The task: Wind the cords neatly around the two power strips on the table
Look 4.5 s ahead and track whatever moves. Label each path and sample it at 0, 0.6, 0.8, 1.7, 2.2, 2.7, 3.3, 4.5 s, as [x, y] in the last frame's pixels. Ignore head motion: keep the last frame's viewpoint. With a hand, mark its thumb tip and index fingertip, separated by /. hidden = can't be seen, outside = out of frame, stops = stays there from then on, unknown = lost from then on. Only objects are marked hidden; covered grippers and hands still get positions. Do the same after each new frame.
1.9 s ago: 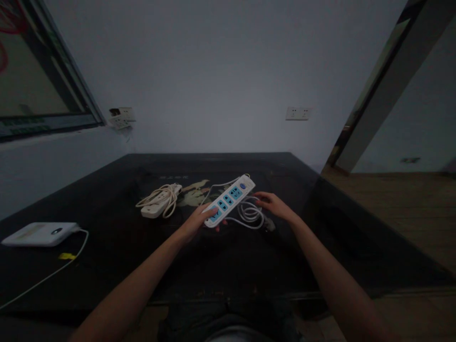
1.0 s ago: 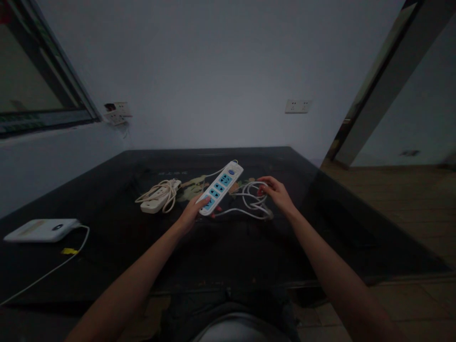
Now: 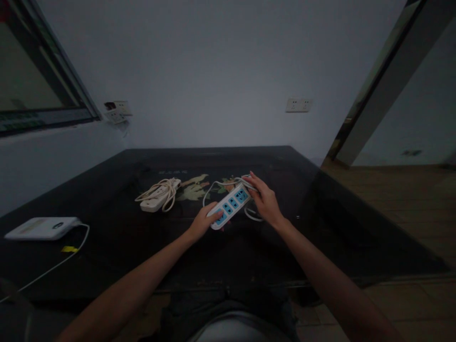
white power strip with blue sockets and grey cord: [231, 205] [233, 203] [234, 203] [230, 197] [228, 192] [227, 192] [221, 186] [237, 199]
left hand: [226, 212]/[225, 213] [222, 215]/[223, 214] [221, 215]/[223, 213] [217, 208]/[225, 205] [218, 206]/[224, 203] [214, 205]/[223, 202] [206, 196]/[217, 198] [217, 216]/[227, 206]
right hand: [251, 189]/[244, 177] [260, 182]/[252, 173] [264, 181]/[257, 172] [256, 185]/[254, 171] [248, 192]/[245, 176] [242, 201]/[237, 184] [241, 201]/[233, 188] [235, 218]/[221, 187]

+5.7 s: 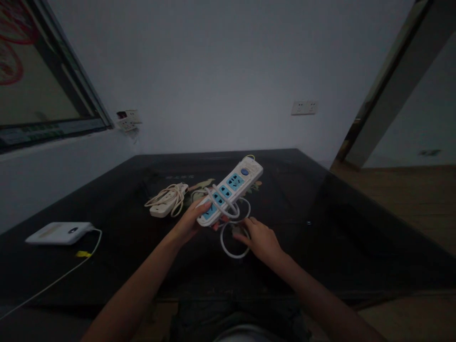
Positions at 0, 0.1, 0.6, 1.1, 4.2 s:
white power strip with blue sockets and grey cord: [229, 192] [228, 193] [223, 190] [227, 198] [208, 208]
left hand: [212, 202]/[223, 205] [212, 203]/[222, 205] [206, 202]/[218, 204] [210, 210]/[221, 210] [195, 225]/[199, 222]
right hand: [236, 234]/[241, 227] [239, 230]/[244, 227] [244, 236]/[243, 226] [259, 214]/[257, 207] unknown

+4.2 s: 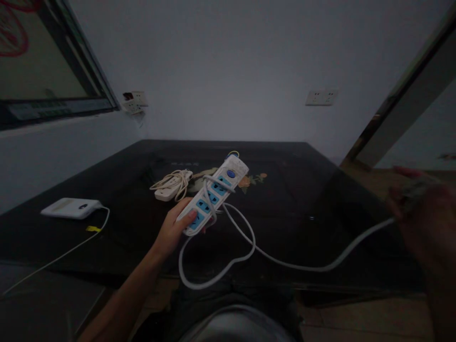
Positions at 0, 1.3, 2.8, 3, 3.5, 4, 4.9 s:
white power strip with blue sockets and grey cord: [212, 196] [215, 203] [221, 204] [214, 203] [213, 204] [209, 202] [220, 211]
left hand: [198, 211]/[202, 208] [201, 225]/[203, 214] [209, 221]/[208, 212] [204, 220]/[204, 209] [203, 221]/[204, 214] [204, 216]/[204, 211] [213, 229]/[213, 227]

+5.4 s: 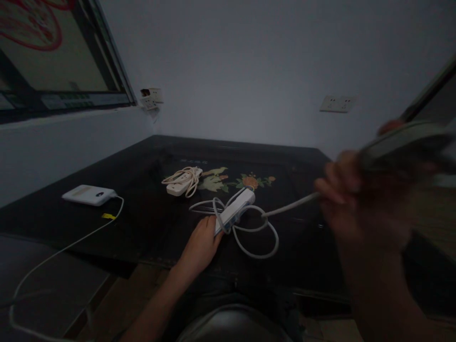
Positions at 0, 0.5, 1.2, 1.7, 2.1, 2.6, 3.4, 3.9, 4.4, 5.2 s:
white power strip with blue sockets and grey cord: [232, 212] [238, 217] [236, 219] [234, 223] [236, 223] [239, 221] [248, 228] [250, 222] [261, 213] [284, 220]
left hand: [221, 230]/[222, 225] [224, 234]/[224, 226] [224, 234]/[226, 223] [205, 216]/[209, 209] [215, 206]/[219, 203] [219, 211]/[223, 208] [184, 154]/[184, 152] [172, 85]/[166, 76] [189, 101]/[179, 88] [194, 65]/[194, 40]

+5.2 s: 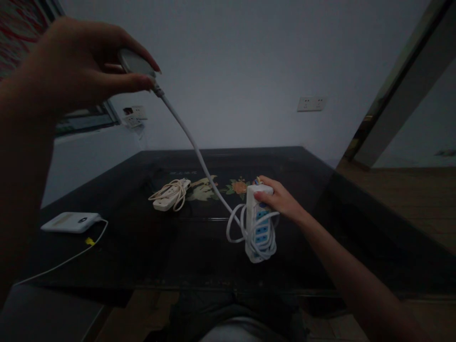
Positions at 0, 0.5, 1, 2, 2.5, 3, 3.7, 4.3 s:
white power strip with blue sockets and grey cord: [259, 223] [245, 214] [237, 238] [225, 311] [228, 313] [234, 228] [226, 222] [225, 224]
right hand: [251, 194]/[258, 194] [228, 198]/[236, 186] [210, 206]/[218, 193] [227, 294]/[211, 259] [236, 271]/[227, 244] [253, 179]/[248, 179] [242, 194]/[242, 184] [249, 211]/[242, 207]

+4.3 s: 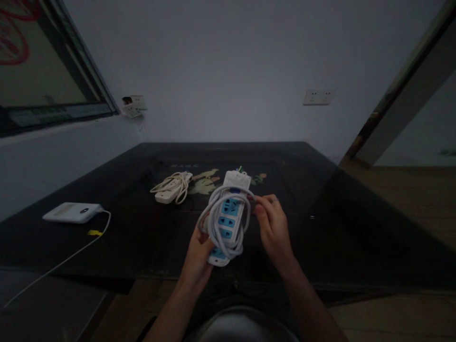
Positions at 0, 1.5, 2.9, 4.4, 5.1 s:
white power strip with blue sockets and grey cord: [229, 218] [248, 223] [254, 221] [224, 204] [219, 193]
left hand: [224, 229]/[215, 212] [221, 225]/[223, 211] [232, 218]/[234, 211] [205, 200]/[209, 183] [202, 199]/[202, 182]
right hand: [255, 205]/[247, 201] [267, 194]/[265, 195] [268, 192]/[268, 192] unknown

